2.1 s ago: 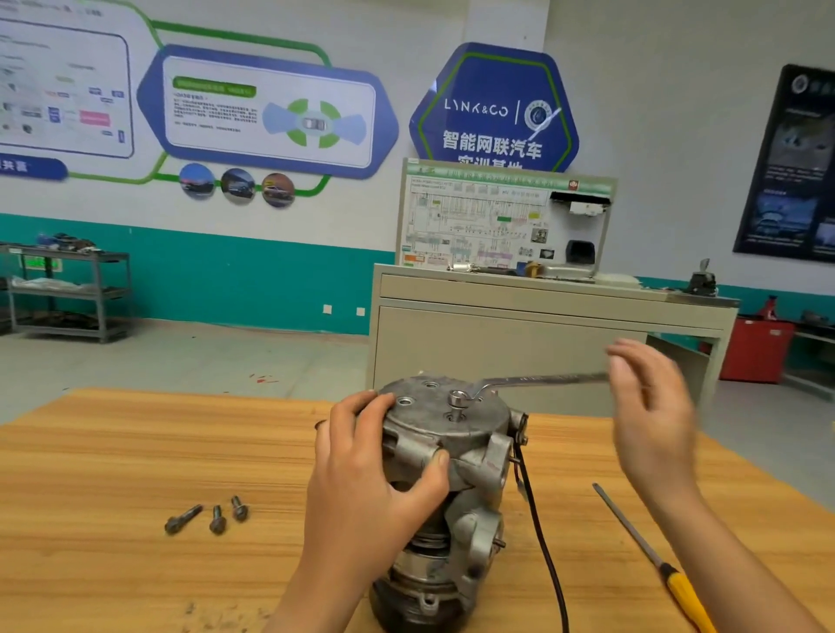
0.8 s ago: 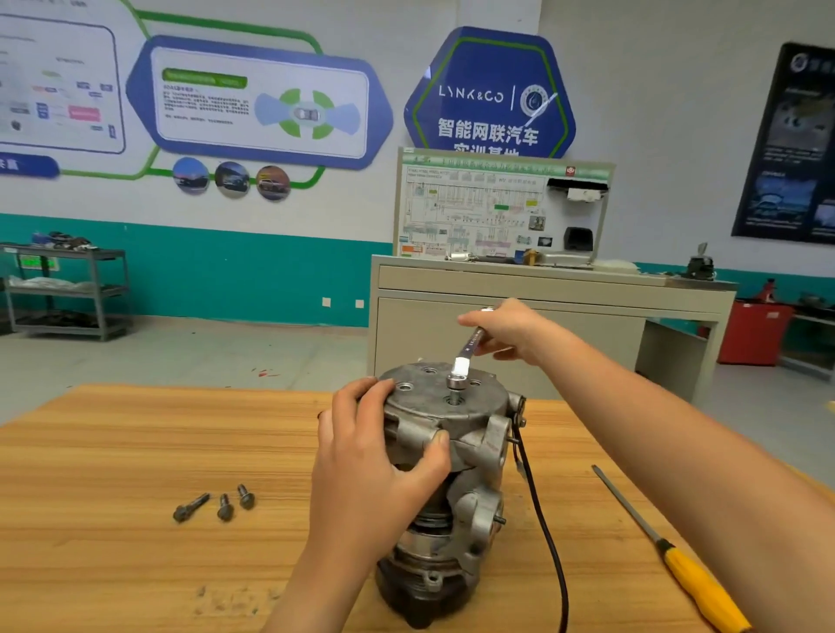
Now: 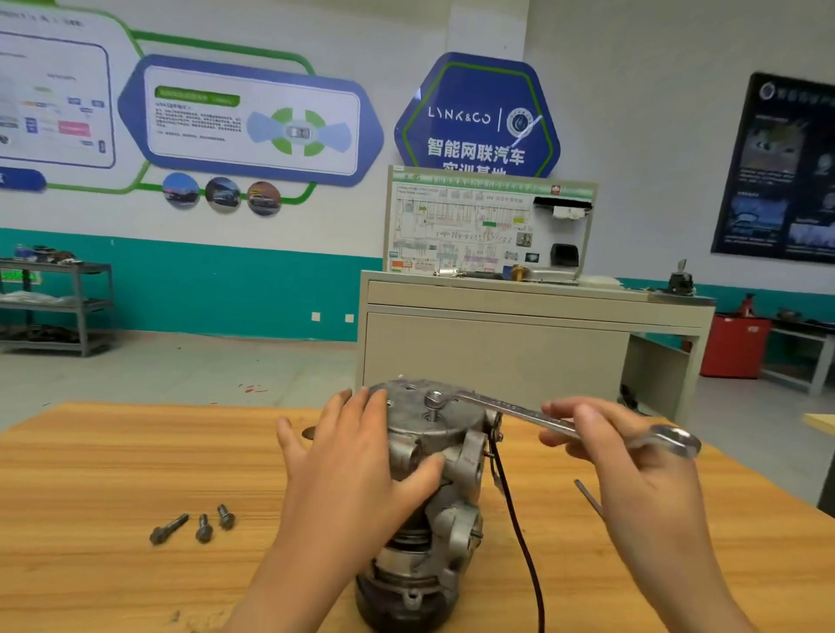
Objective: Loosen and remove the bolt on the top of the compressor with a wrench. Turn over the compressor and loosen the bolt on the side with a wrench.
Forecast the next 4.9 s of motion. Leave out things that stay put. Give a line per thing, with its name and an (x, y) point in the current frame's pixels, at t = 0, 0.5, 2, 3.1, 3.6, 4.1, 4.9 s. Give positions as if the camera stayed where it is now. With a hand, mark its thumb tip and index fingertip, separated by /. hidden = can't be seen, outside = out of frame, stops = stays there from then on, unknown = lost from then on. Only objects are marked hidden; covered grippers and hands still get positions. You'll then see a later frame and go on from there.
metal compressor with pulley and cable: (424, 506) (411, 507) (421, 497) (408, 496) (405, 497) (411, 491) (421, 463)
silver offset ring wrench: (548, 422) (458, 357) (586, 499) (602, 585) (590, 557) stops
steel flange bolt: (433, 412) (433, 412) (126, 544) (150, 528) stops
left hand: (443, 444)/(385, 369) (430, 408)/(412, 361) (123, 557)/(134, 545) (345, 541)/(344, 501) (352, 543)/(337, 531) (364, 514)/(342, 527) (405, 409)/(381, 439)
right hand: (564, 392)/(539, 403) (467, 337)/(464, 336) (589, 498)/(576, 481) (625, 603)/(594, 577) (428, 572)/(469, 517) (448, 498)/(478, 496) (460, 395)/(476, 430)

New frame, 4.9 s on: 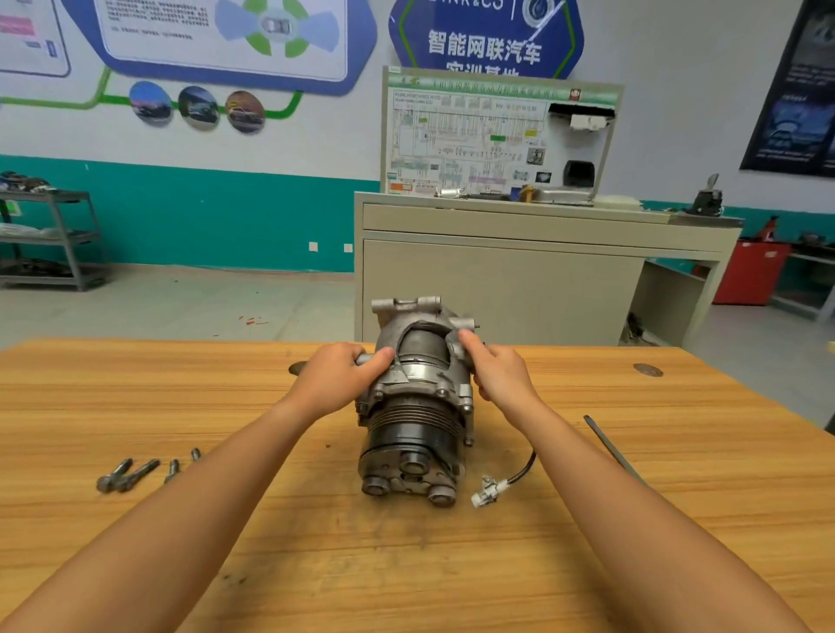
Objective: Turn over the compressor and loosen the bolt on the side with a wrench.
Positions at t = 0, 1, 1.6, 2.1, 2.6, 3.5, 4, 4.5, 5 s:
metal compressor with pulley and cable: (416, 402) (421, 406) (427, 416) (383, 476) (376, 471) (421, 459) (407, 443) (418, 449) (426, 451)
silver offset ring wrench: (610, 514) (610, 514) (610, 514) (610, 514) (610, 514) (610, 514) (604, 488) (621, 487) (635, 508)
left hand: (396, 345)/(368, 379) (374, 386)/(391, 380) (390, 383)/(389, 367) (325, 409)/(344, 437) (309, 453)/(290, 518) (355, 382)/(378, 365) (341, 439)/(358, 394) (367, 470)/(358, 431) (409, 437)/(351, 375)
right hand: (461, 328)/(478, 368) (477, 414)/(478, 371) (480, 410)/(473, 379) (458, 467)/(456, 418) (480, 415)/(436, 456) (451, 530)/(511, 428) (567, 463)/(569, 455) (617, 513)/(601, 483) (628, 502)/(536, 397)

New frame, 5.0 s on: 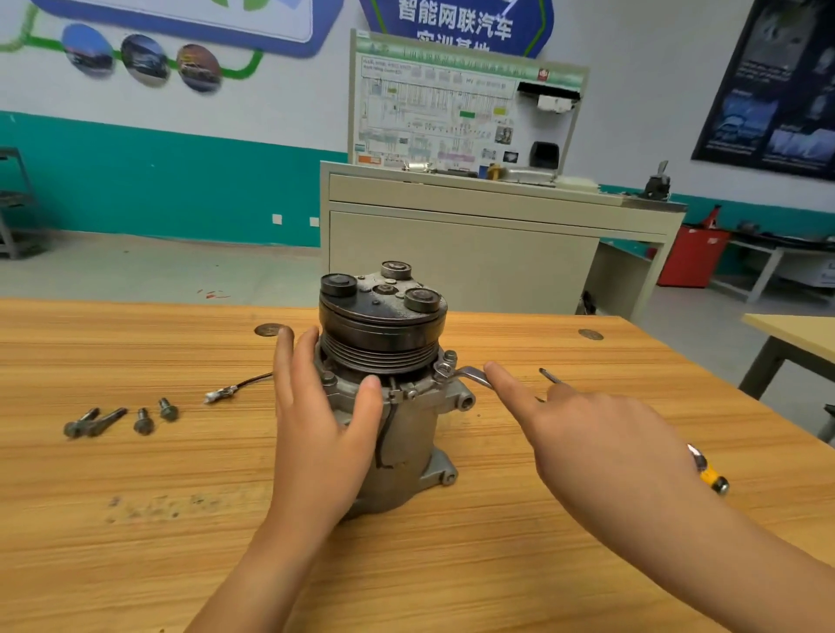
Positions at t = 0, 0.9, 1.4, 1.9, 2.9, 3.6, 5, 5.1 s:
silver offset ring wrench: (548, 407) (479, 341) (507, 378) (525, 415) (507, 394) (501, 372) (523, 414) (525, 417)
left hand: (369, 362)/(317, 314) (372, 370)/(324, 319) (356, 371)/(327, 322) (358, 387)/(325, 345) (358, 389)/(332, 338) stops
right hand: (547, 411)/(477, 328) (497, 340)/(477, 338) (529, 410)/(502, 350) (537, 424)/(453, 332) (492, 400)/(441, 353) (511, 395)/(482, 364) (507, 425)/(473, 356) (469, 418)/(464, 392)

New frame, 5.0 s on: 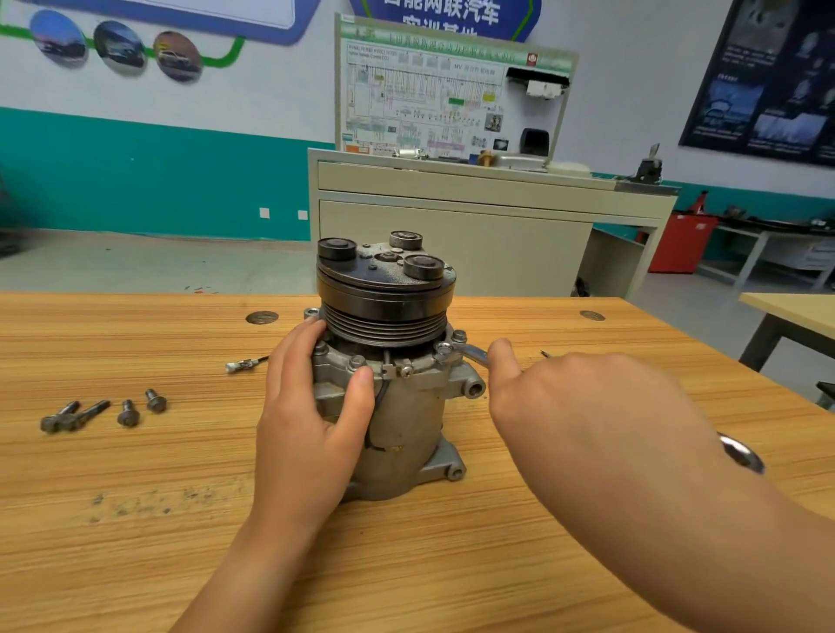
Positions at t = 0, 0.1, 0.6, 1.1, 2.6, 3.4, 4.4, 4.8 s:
silver offset ring wrench: (548, 385) (552, 387) (511, 325) (535, 281) (509, 321) (519, 379) (520, 341) (546, 365)
left hand: (363, 368)/(330, 311) (361, 369)/(329, 313) (363, 369)/(330, 309) (363, 370)/(331, 312) (298, 360)/(300, 396) (349, 388)/(324, 459) (414, 408)/(327, 302) (373, 411)/(328, 304)
right hand: (526, 401)/(485, 330) (485, 395)/(476, 368) (546, 326)/(490, 300) (529, 313)/(519, 276) (560, 330)/(509, 307) (521, 395)/(495, 326) (567, 357)/(489, 287) (577, 376)/(490, 307)

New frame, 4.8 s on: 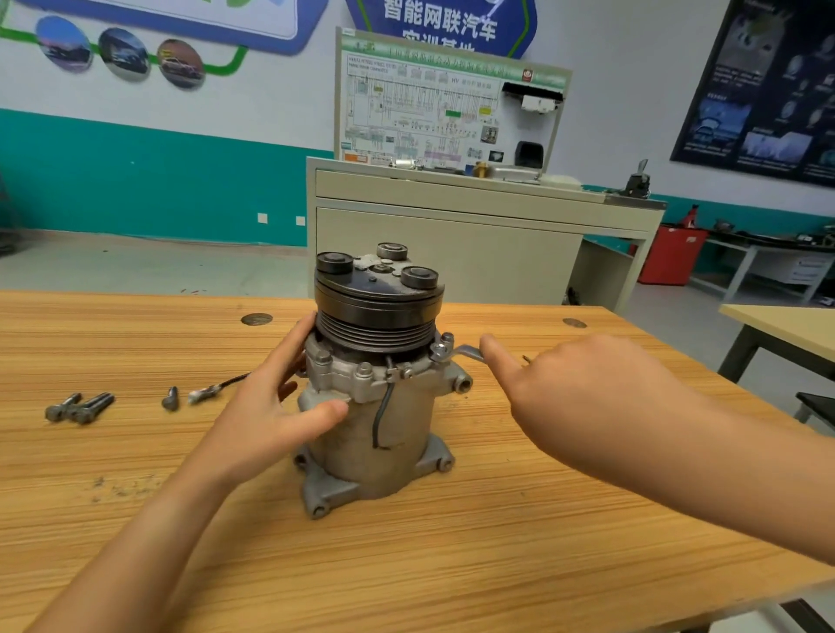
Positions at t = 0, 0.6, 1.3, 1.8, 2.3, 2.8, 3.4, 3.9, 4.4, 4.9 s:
silver offset ring wrench: (509, 362) (460, 330) (515, 375) (514, 379) (543, 392) (489, 329) (522, 371) (541, 371) (507, 359) (464, 328)
left hand: (355, 402)/(316, 304) (334, 408)/(325, 308) (150, 403)/(163, 402) (156, 399)/(161, 378) (377, 344)/(345, 294) (349, 370)/(290, 305) (315, 365)/(312, 332) (316, 372)/(319, 334) stops
right hand: (537, 371)/(460, 309) (497, 337)/(467, 328) (519, 399)/(481, 334) (534, 383)/(481, 311) (537, 393)/(457, 317) (527, 335)/(488, 320) (534, 396)/(526, 376) (538, 365)/(478, 305) (526, 349)/(460, 311) (477, 324)/(466, 320)

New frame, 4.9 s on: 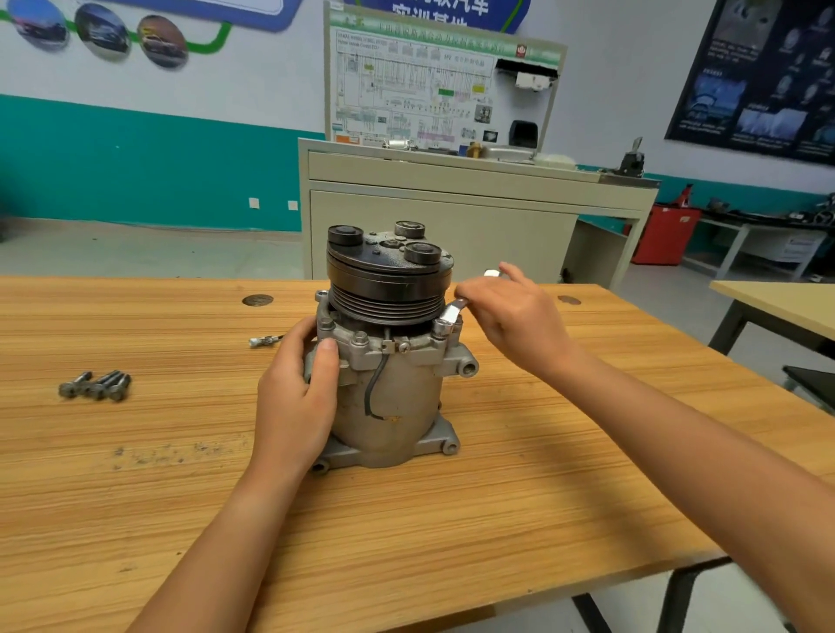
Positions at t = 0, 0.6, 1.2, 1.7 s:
silver offset ring wrench: (465, 300) (525, 343) (527, 357) (511, 340)
right hand: (477, 296)/(466, 293) (553, 354)/(521, 327) (516, 356)/(463, 295) (523, 338)/(491, 302)

